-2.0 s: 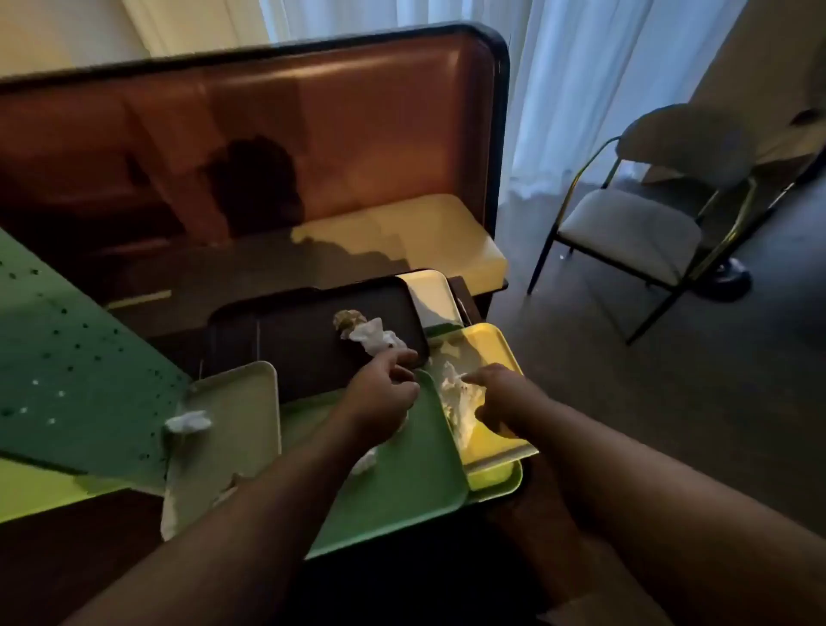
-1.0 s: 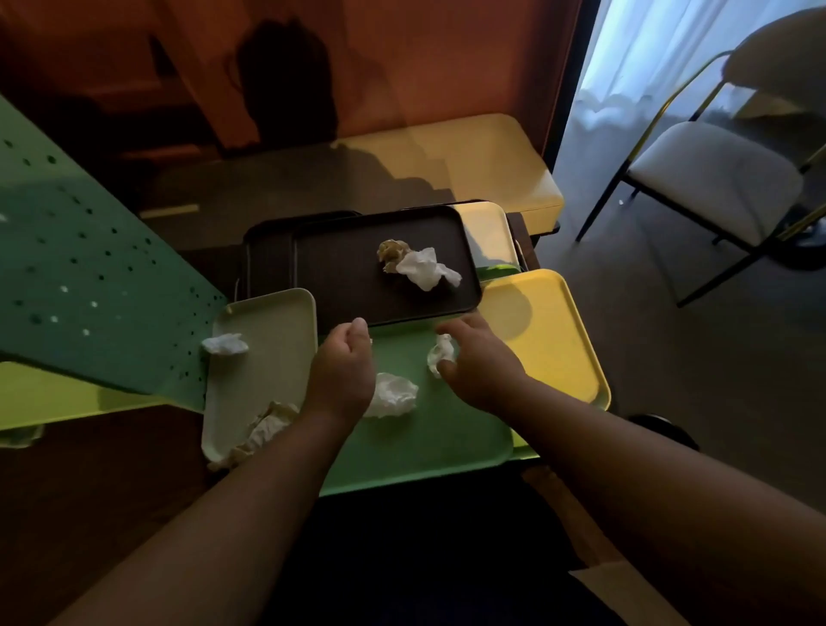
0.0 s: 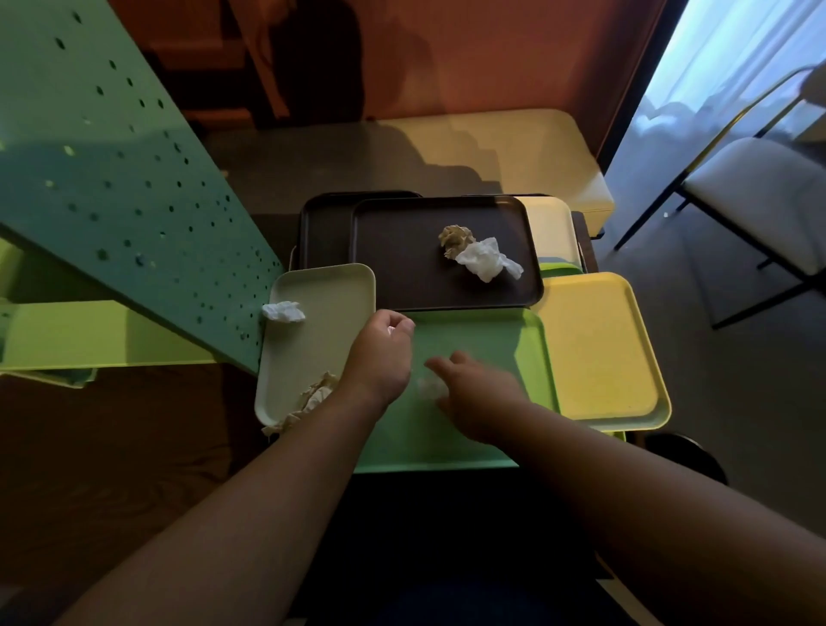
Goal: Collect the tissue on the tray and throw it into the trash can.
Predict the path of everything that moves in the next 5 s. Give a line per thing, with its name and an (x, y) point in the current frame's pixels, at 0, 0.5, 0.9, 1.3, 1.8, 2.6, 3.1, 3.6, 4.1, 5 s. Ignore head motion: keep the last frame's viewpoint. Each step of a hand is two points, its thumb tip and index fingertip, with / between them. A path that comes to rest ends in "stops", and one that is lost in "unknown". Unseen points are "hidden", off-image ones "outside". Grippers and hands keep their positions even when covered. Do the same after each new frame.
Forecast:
crumpled white tissue: (431, 387) (440, 319) (430, 337) hidden hidden hidden hidden hidden hidden hidden
large crumpled white tissue: (487, 261) (487, 261) (481, 262) (436, 296) (388, 301) (291, 387) (284, 399) (265, 407) (276, 392) (640, 487)
brown paper ball: (456, 240) (456, 240) (456, 240) (456, 240) (436, 251) hidden hidden hidden hidden hidden
crumpled brown napkin: (307, 401) (307, 401) (307, 401) (307, 401) (302, 410) (294, 423) (290, 362) (296, 386) (299, 385) hidden
small white tissue: (283, 311) (283, 311) (283, 311) (283, 311) (283, 311) (283, 311) (283, 311) (284, 312) (306, 324) hidden
left hand: (408, 317)/(414, 327) (442, 292)/(433, 298) (422, 307)/(425, 291) (430, 266)/(431, 271) (373, 268)/(378, 272) (286, 357)/(296, 352) (267, 333)/(309, 354) (277, 370)/(282, 353) (284, 326)/(298, 348) outside
right hand: (436, 393)/(430, 362) (431, 330)/(425, 273) (493, 291)/(483, 272) (456, 287)/(435, 287) (450, 265)/(436, 254) (318, 410)/(325, 409) (286, 360)/(264, 357) (287, 323)/(275, 299) (297, 327)/(307, 332) outside

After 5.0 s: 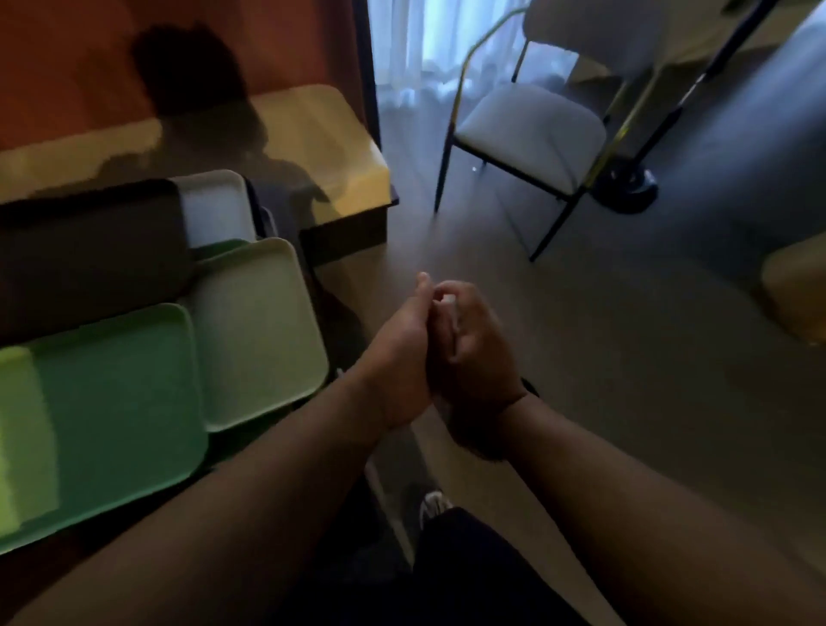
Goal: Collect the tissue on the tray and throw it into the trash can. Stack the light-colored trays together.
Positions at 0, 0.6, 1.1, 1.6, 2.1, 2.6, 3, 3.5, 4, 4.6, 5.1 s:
large crumpled white tissue: (361, 449) (550, 425) (521, 424) (518, 411) (518, 411) hidden hidden hidden hidden hidden hidden
small pale yellow tray: (256, 333) (256, 333) (256, 333) (256, 333) (256, 333) (256, 333) (256, 333) (294, 332) (189, 260) outside outside
left hand: (431, 278)/(474, 315) (535, 437)/(536, 421) (504, 437)/(495, 416) (510, 424)/(501, 396) (546, 320)/(525, 284) (298, 173)/(286, 108) (125, 333)/(146, 277) (246, 279)/(261, 264) (93, 266)/(89, 286) outside outside
right hand: (428, 300)/(430, 292) (552, 411)/(542, 418) (535, 402)/(552, 411) (551, 399)/(548, 406) (557, 308)/(560, 312) (329, 147)/(366, 144) (257, 311)/(290, 291) (296, 278)/(302, 288) (224, 259)/(254, 237) outside outside

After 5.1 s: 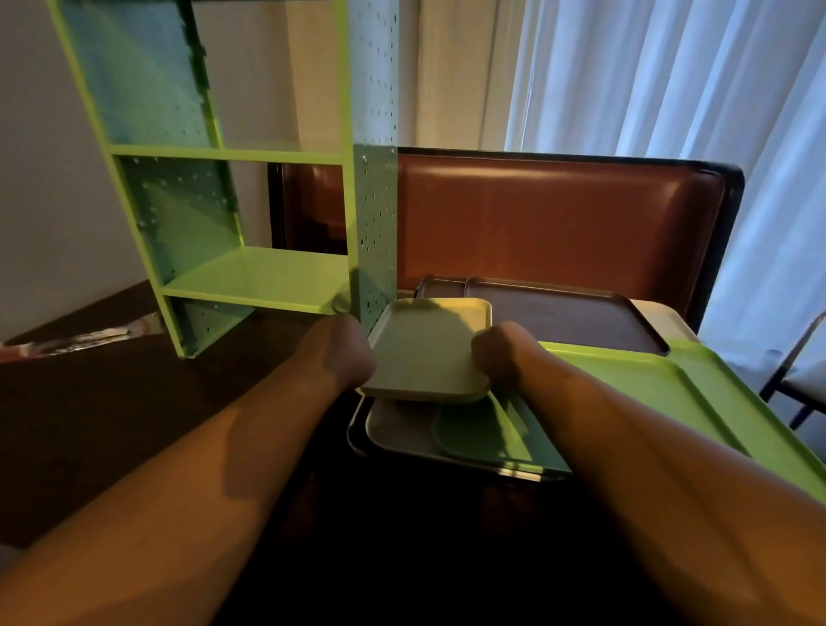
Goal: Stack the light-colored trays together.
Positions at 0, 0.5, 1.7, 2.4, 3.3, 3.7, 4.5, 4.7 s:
small pale yellow tray: (427, 346) (505, 336) (594, 409) (595, 307) (564, 310) (586, 268) (649, 275) (689, 280)
small pale yellow tray: (425, 398) (499, 412) (572, 455) (583, 353) (555, 349) hidden hidden hidden
green tray: (581, 407) (581, 407) (565, 464) (471, 310) (472, 318) (476, 254) (797, 305) outside
dark brown tray: (564, 318) (564, 318) (564, 318) hidden (548, 354) (561, 313) (679, 351) (717, 371)
green tray: (742, 413) (742, 413) (742, 413) (742, 413) (742, 413) (742, 413) (717, 434) (734, 445)
left hand: (360, 360)/(356, 361) (445, 309)/(441, 327) (499, 382)/(473, 386) (506, 266)/(472, 272) (494, 294)/(476, 301) (478, 223)/(474, 237) (615, 281)/(608, 289) (628, 291)/(636, 289)
right hand: (478, 346)/(479, 350) (564, 337)/(546, 342) (689, 396)/(685, 406) (672, 302)/(671, 301) (621, 319)/(629, 331) (658, 284)/(646, 289) (805, 459)/(822, 468) (823, 460)/outside

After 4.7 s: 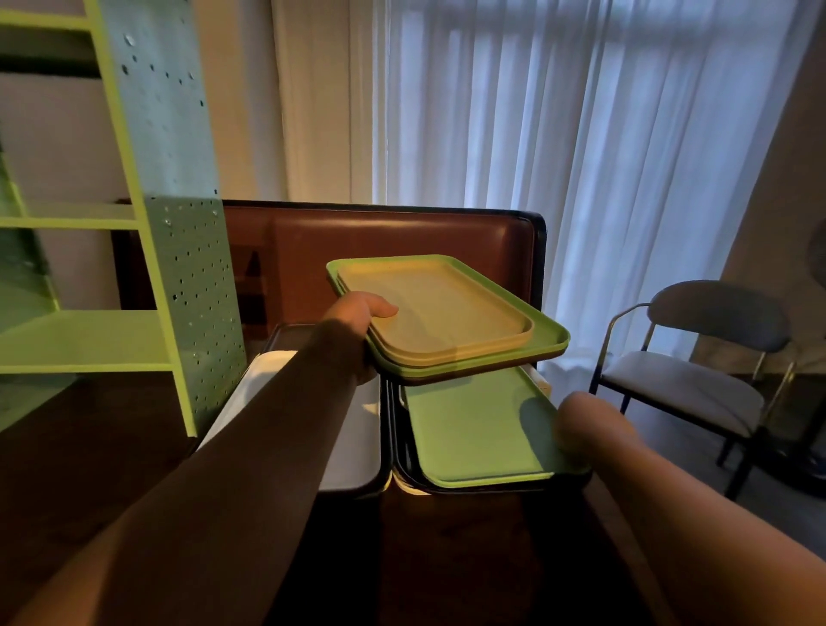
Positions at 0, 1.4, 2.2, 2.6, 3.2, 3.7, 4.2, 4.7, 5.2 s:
small pale yellow tray: (435, 306) (404, 321) (422, 322) (445, 332) (482, 361) (482, 367) (434, 347) (381, 368) (380, 370)
green tray: (545, 330) (492, 332) (505, 334) (536, 337) (500, 253) (503, 256) (347, 324) (285, 360) (283, 368)
dark brown tray: (471, 372) (423, 379) (436, 395) (457, 417) hidden hidden (416, 389) (350, 430) (343, 424)
green tray: (488, 426) (419, 398) (429, 414) (450, 432) hidden hidden (419, 405) (369, 441) (366, 431)
white tray: (539, 381) (468, 400) (504, 365) hidden hidden hidden (466, 438) (409, 460) (398, 447)
left hand: (395, 319)/(404, 316) (366, 321)/(371, 326) (389, 313)/(384, 328) (406, 320)/(392, 316) (446, 353)/(425, 315) (451, 340)/(421, 330) (375, 265)/(384, 317) (263, 322)/(293, 363) (205, 428)/(200, 430)
right hand: (562, 427)/(567, 431) (507, 355)/(504, 365) (533, 355)/(520, 355) (547, 346)/(528, 342) (571, 324)/(552, 329) (571, 328)/(552, 332) (469, 357)/(452, 360) (415, 383)/(394, 374) (412, 382)/(397, 365)

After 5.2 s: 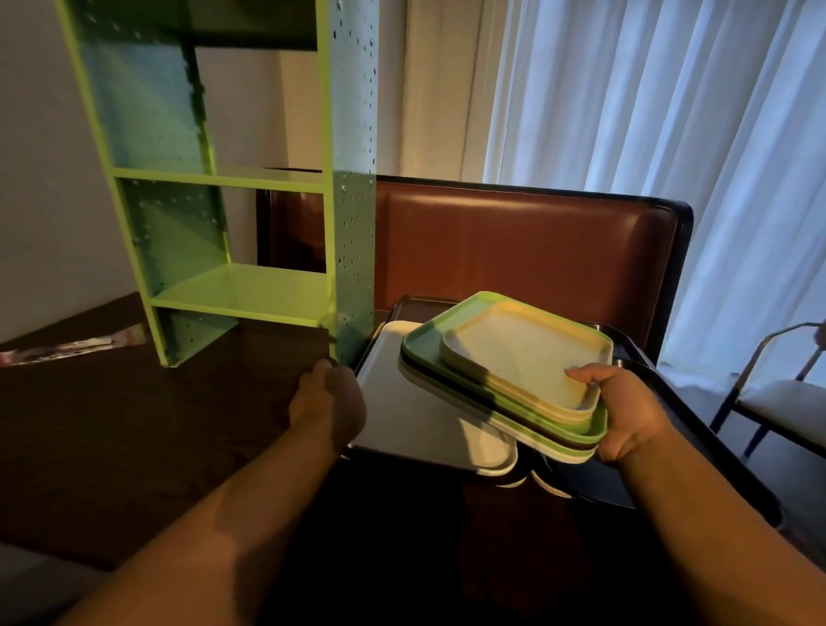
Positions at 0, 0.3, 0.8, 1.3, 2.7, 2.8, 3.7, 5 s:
small pale yellow tray: (527, 359) (517, 370) (497, 357) (515, 351) (571, 337) (574, 337) (520, 322) (463, 350)
green tray: (427, 342) (416, 360) (393, 354) (412, 328) (472, 319) (475, 318) (525, 190) (465, 232)
dark brown tray: (490, 408) (480, 430) (461, 437) (477, 422) (539, 389) (542, 388) hidden hidden
green tray: (490, 417) (480, 437) (479, 435) (477, 433) (539, 399) (542, 397) hidden hidden
white tray: (536, 441) (528, 465) (527, 466) (530, 463) (555, 413) (557, 410) hidden hidden
white tray: (419, 407) (402, 398) (380, 327) (472, 450) (540, 411) (543, 409) hidden hidden
dark brown tray: (423, 310) (423, 310) hidden hidden (425, 324) (424, 322) (462, 441) hidden
left hand: (352, 387)/(344, 388) (343, 375)/(338, 373) (341, 346)/(339, 345) (413, 321)/(442, 337) (388, 327)/(385, 329) (384, 320)/(388, 328) (459, 313)/(450, 326) (421, 335)/(391, 308)
right hand: (564, 377)/(544, 356) (557, 387)/(537, 369) (543, 368)/(522, 354) (556, 363)/(530, 352) unknown

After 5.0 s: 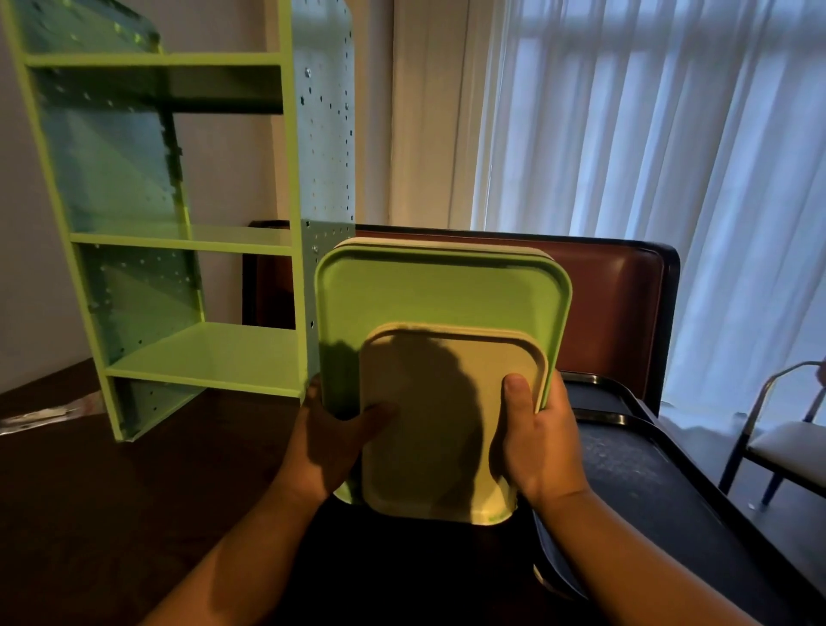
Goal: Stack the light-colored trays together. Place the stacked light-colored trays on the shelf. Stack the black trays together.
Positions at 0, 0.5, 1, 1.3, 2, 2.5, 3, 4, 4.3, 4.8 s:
small pale yellow tray: (445, 423) (461, 381) outside outside outside outside (231, 30) outside hidden hidden
green tray: (443, 292) (458, 238) outside outside outside outside (108, 3) outside hidden hidden
dark brown tray: hidden hidden hidden outside outside outside (191, 36) outside hidden hidden
green tray: hidden hidden hidden outside outside outside (190, 43) outside hidden hidden
white tray: hidden hidden hidden outside outside outside (178, 28) outside hidden hidden
white tray: hidden hidden hidden outside outside outside (177, 34) outside hidden hidden
dark brown tray: hidden hidden hidden outside outside outside (176, 41) (241, 6) hidden hidden
left hand: (397, 408)/(367, 373) (414, 351)/(387, 331) outside/(508, 14) outside outside (184, 5)/(183, 35) (200, 34)/(189, 62) (572, 56)/(572, 64) (574, 353)/(540, 363) (541, 476)/(513, 477)
right hand: (512, 375)/(510, 358) (518, 325)/(508, 324) outside/(610, 29) outside outside (277, 22)/(293, 51) (278, 58)/(292, 78) (596, 89)/(578, 100) (662, 327)/(649, 332) (735, 522)/(751, 530)

